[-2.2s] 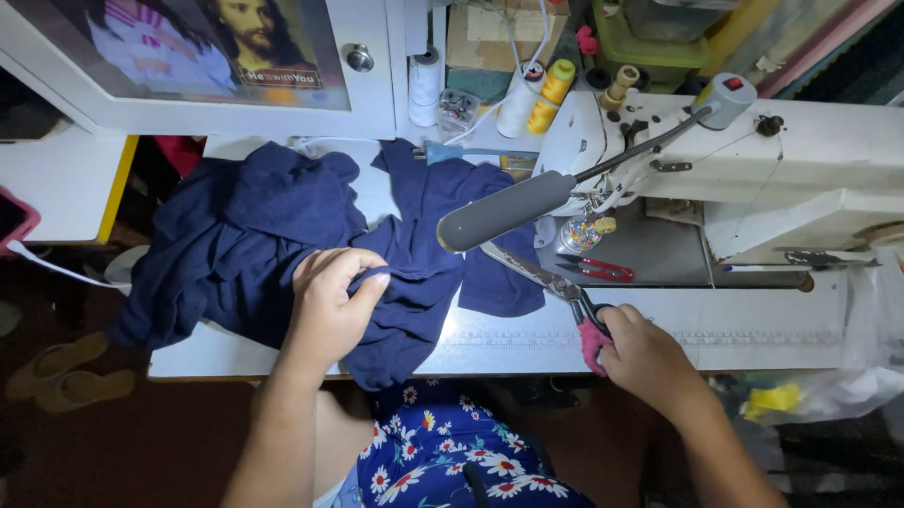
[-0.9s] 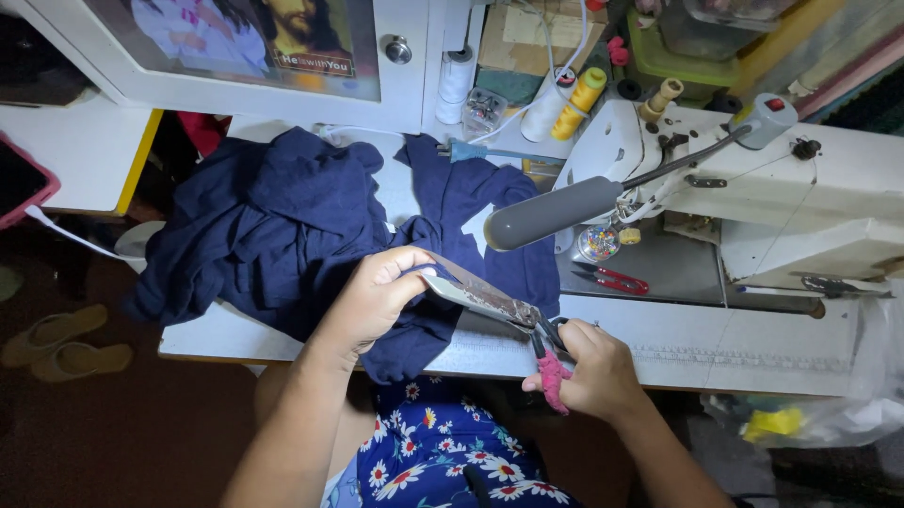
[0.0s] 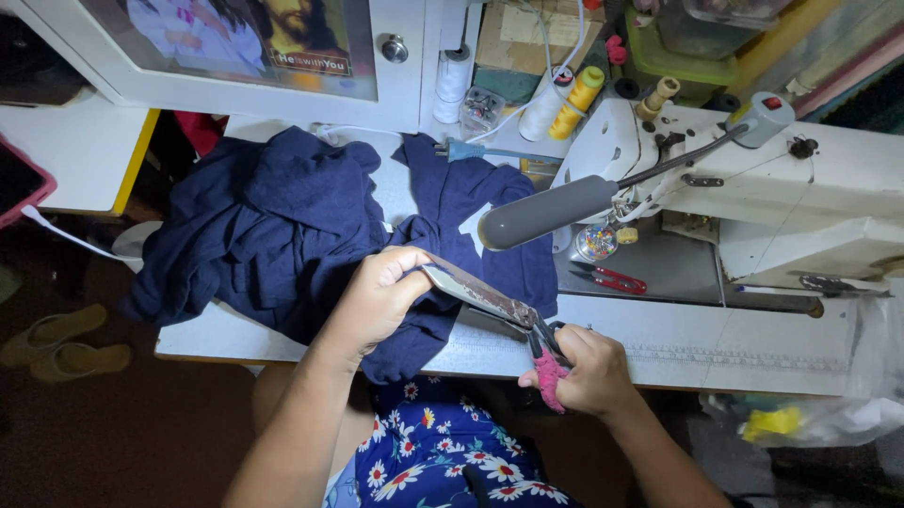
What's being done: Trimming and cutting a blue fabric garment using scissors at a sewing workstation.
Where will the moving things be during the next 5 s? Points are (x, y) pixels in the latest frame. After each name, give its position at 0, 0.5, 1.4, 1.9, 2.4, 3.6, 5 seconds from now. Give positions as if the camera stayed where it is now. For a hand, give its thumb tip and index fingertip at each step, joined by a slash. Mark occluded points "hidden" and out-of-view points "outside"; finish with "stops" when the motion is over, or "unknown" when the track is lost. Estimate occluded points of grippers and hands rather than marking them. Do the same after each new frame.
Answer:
large scissors with pink and black handles: (527, 316) (540, 319) (608, 295) (636, 309) stops
navy blue garment: (292, 247) (297, 244) (344, 239) (443, 266) (443, 266) (443, 266) (344, 263)
left hand: (439, 273)/(448, 274) (443, 284)/(450, 283) (430, 309)/(431, 284) (434, 225)/(432, 214) (458, 241)/(455, 240) unknown
right hand: (518, 381)/(563, 364) (542, 372)/(584, 371) (603, 292)/(597, 282) (541, 274)/(539, 277) (847, 393)/(838, 390) (900, 343)/outside (593, 288)/(597, 278)

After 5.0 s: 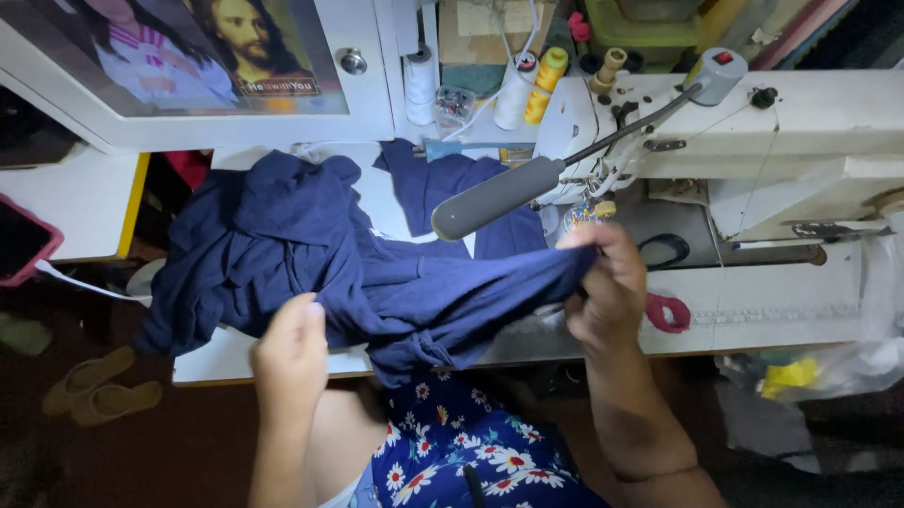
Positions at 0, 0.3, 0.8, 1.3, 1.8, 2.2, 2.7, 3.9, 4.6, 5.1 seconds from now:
navy blue garment: (332, 268) (345, 262) (336, 251) (332, 269) (332, 266) (330, 280) (331, 278) (310, 263) (312, 250) (306, 242)
left hand: (302, 315)/(306, 302) (164, 210)/(158, 200) (406, 284)/(414, 266) (303, 307)/(303, 275) (455, 393)/(487, 367) (413, 368)/(412, 357) (346, 340)/(353, 337) (393, 262)/(402, 252) (400, 224)/(408, 221) (406, 247)/(417, 232)
right hand: (572, 260)/(573, 249) (569, 255)/(562, 239) (541, 233)/(543, 228) (538, 239)/(536, 232) (515, 240)/(511, 236) (517, 230)/(520, 224) (523, 241)/(522, 233) (477, 252)/(469, 235) (465, 252)/(460, 229) (462, 244)/(460, 235)

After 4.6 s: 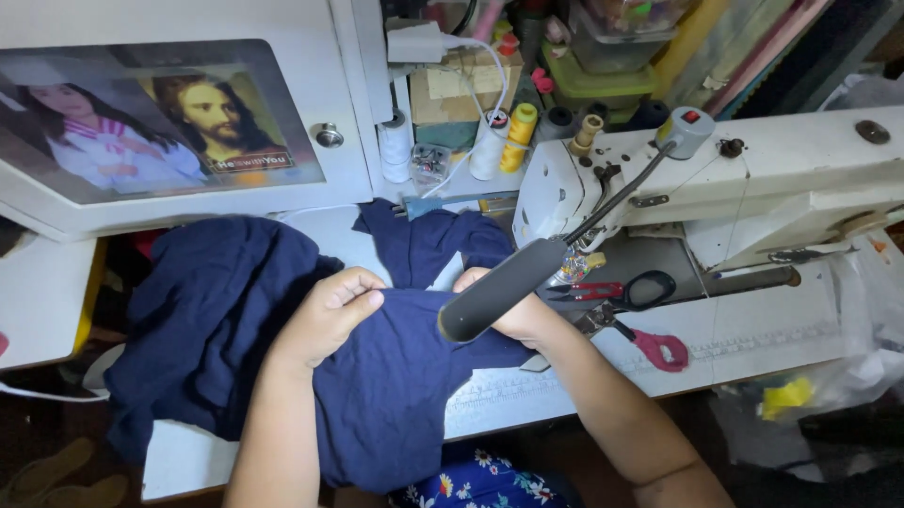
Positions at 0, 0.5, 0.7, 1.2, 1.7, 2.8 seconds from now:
navy blue garment: (290, 332) (283, 327) (282, 331) (286, 333) (265, 331) (292, 352)
left hand: (382, 293)/(390, 289) (391, 320)/(402, 303) (386, 310)/(400, 291) (398, 316)/(403, 292) (366, 321)/(368, 288) (409, 312)/(423, 294)
right hand: (451, 314)/(444, 290) (448, 308)/(445, 297) (439, 315)/(437, 303) (441, 324)/(435, 299) (445, 345)/(436, 305) (464, 330)/(457, 299)

